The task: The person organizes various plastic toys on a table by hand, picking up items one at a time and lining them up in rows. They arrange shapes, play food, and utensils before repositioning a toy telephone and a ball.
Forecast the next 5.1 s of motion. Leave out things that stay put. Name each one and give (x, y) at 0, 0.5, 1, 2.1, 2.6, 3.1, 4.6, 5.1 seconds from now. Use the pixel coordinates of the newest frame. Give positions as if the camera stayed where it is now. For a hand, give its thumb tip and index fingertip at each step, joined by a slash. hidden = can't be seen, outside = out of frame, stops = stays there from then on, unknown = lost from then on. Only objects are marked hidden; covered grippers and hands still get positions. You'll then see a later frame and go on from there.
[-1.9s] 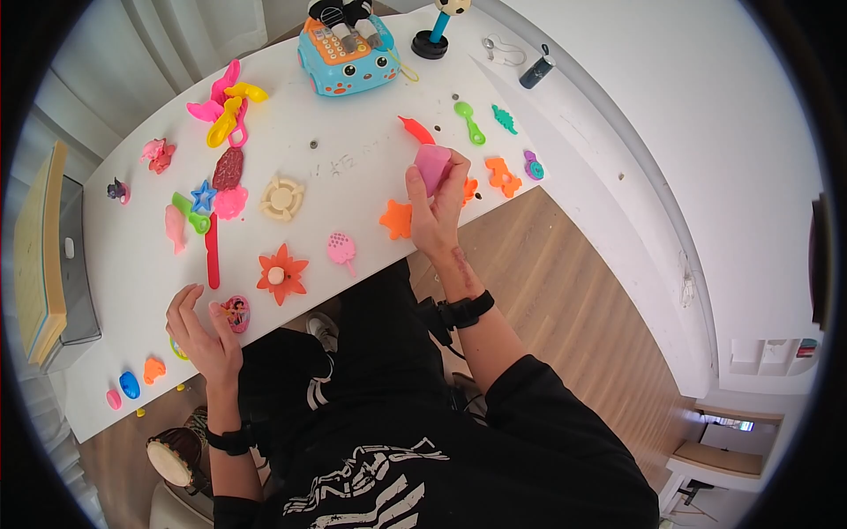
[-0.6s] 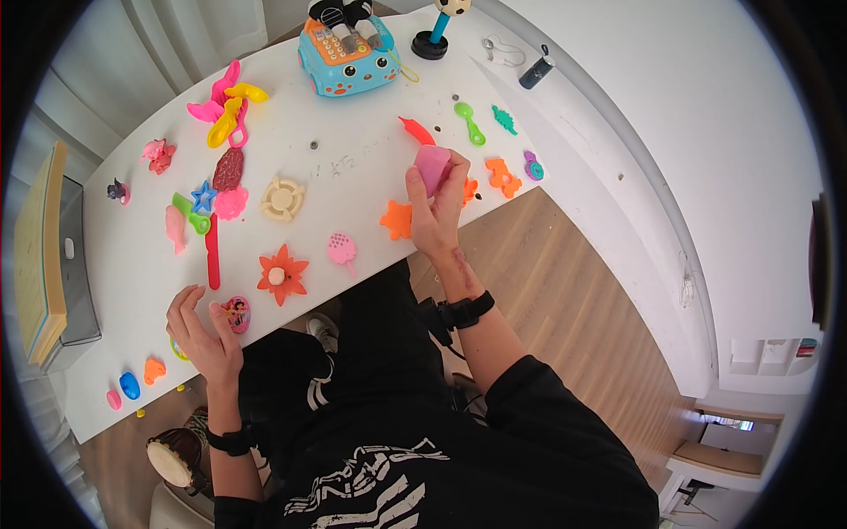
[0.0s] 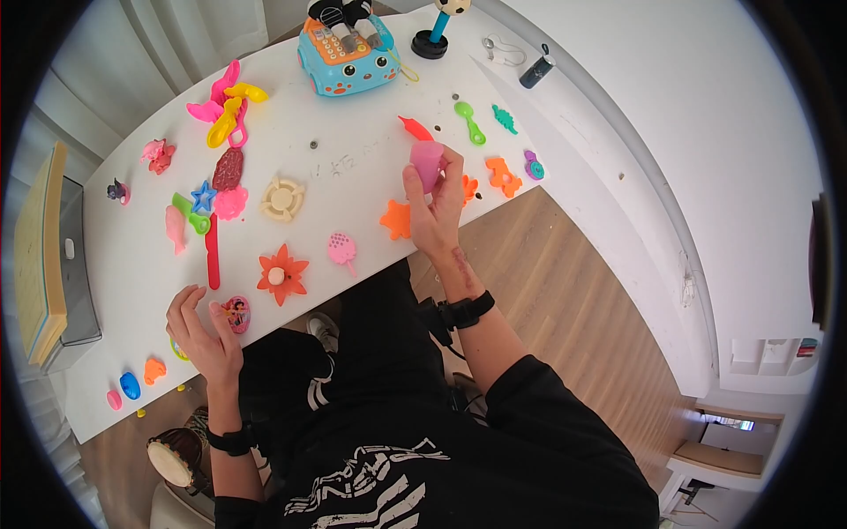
pink and purple toy basket: (426, 163) (433, 163) (426, 163) (411, 155) (391, 162) (379, 152) (365, 152) (363, 153)
right hand: (405, 168)/(427, 146) (420, 163)/(426, 149) (419, 162)/(423, 149) (399, 168)/(415, 156) (392, 173)/(393, 164) (379, 178)/(378, 153) (371, 192)/(370, 157) (389, 184)/(391, 151)

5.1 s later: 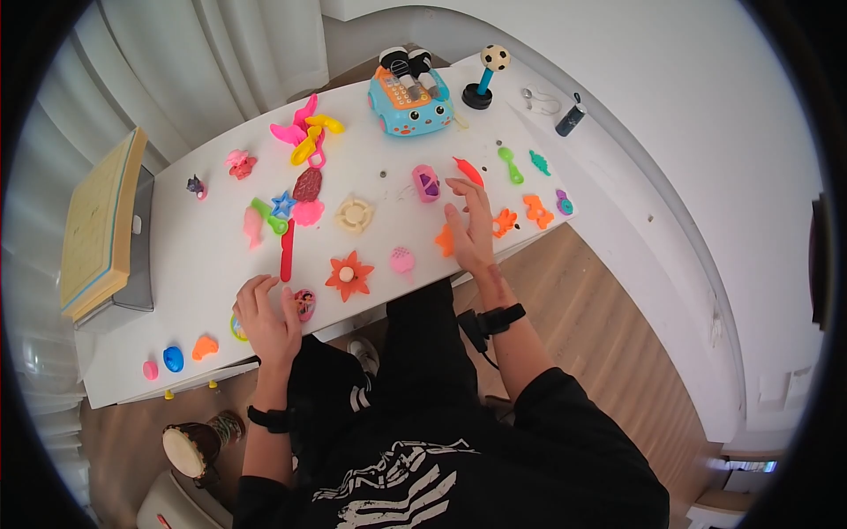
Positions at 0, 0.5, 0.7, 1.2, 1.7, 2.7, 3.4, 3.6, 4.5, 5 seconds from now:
red plastic knife: (287, 250) (287, 250) (286, 248) (285, 250) (284, 249) (286, 252) (286, 255) (287, 257) (264, 263) (223, 254)
left hand: (285, 291)/(275, 278) (299, 292)/(287, 271) (299, 292)/(287, 272) (297, 292)/(286, 275) (300, 290)/(288, 269) (298, 291)/(292, 268) (299, 291)/(292, 271) (298, 290)/(290, 274) (284, 295)/(271, 272) (231, 268)/(229, 270)
right hand: (446, 207)/(449, 181) (444, 206)/(447, 181) (443, 206)/(446, 181) (443, 206)/(446, 182) (442, 206)/(446, 182) (434, 206)/(426, 187) (447, 203)/(452, 172) stops

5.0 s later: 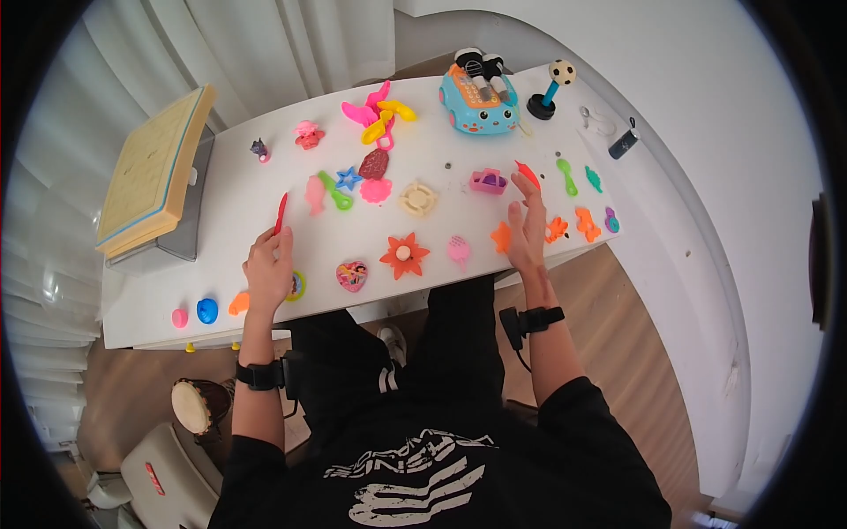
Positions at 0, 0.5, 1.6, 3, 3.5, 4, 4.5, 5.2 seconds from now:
cream round plastic mold: (418, 198) (418, 198) (448, 191) (457, 188) stops
pink scalloped disc: (376, 190) (376, 190) (376, 190) (407, 193) stops
dark red toy steak: (375, 164) (375, 164) (375, 164) (375, 164) (375, 165) (368, 191) (339, 201) (355, 200)
blue star mold: (348, 177) (348, 177) (348, 177) (348, 177) (348, 177) (344, 191) (313, 203) (311, 204)
green plastic utensil: (335, 190) (335, 190) (335, 190) (335, 190) (332, 188) (330, 185) (309, 192) (301, 200)
pale pink toy fish: (315, 194) (315, 194) (315, 194) (315, 194) (315, 194) (316, 189) (296, 192) (294, 191)
left hand: (288, 230)/(283, 233) (381, 219)/(371, 195) (471, 234)/(450, 195) (456, 226)/(419, 195) (362, 195)/(371, 168) (356, 223)/(364, 201) (335, 233)/(338, 211) (352, 239)/(353, 211)
right hand: (511, 198)/(518, 172) (509, 199)/(519, 174) (495, 202)/(492, 185) (501, 199)/(509, 170) (505, 199)/(512, 171) stops

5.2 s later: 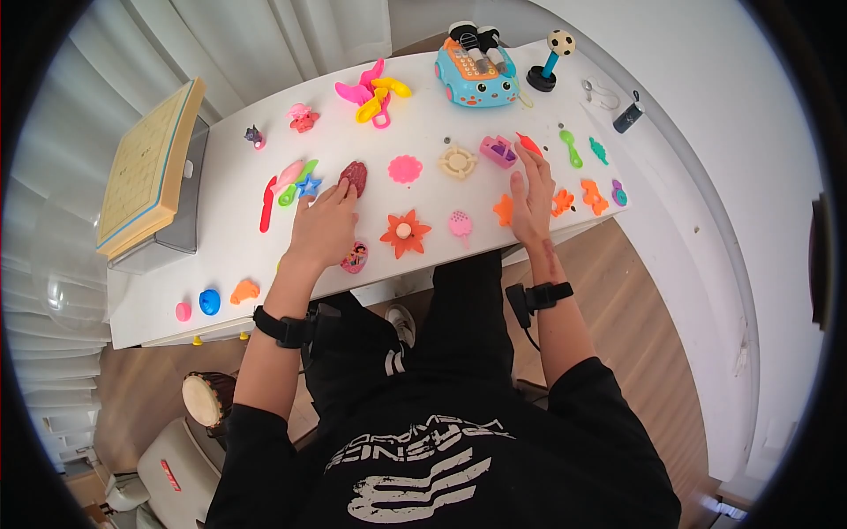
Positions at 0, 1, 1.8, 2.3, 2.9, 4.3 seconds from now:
red plastic knife: (267, 204) (267, 204) (267, 204) (253, 208) (235, 214) (200, 234)
blue star mold: (308, 186) (308, 186) (304, 189) (287, 204) stops
green plastic utensil: (296, 183) (289, 186) (251, 205) (251, 205) (251, 205) (254, 227)
pale pink toy fish: (288, 175) (272, 184) (243, 197) stops
left hand: (350, 219)/(350, 191) (276, 218)/(276, 197) (315, 223)/(310, 197) (266, 218)/(249, 194) (270, 238)/(252, 207) (260, 244)/(247, 222)

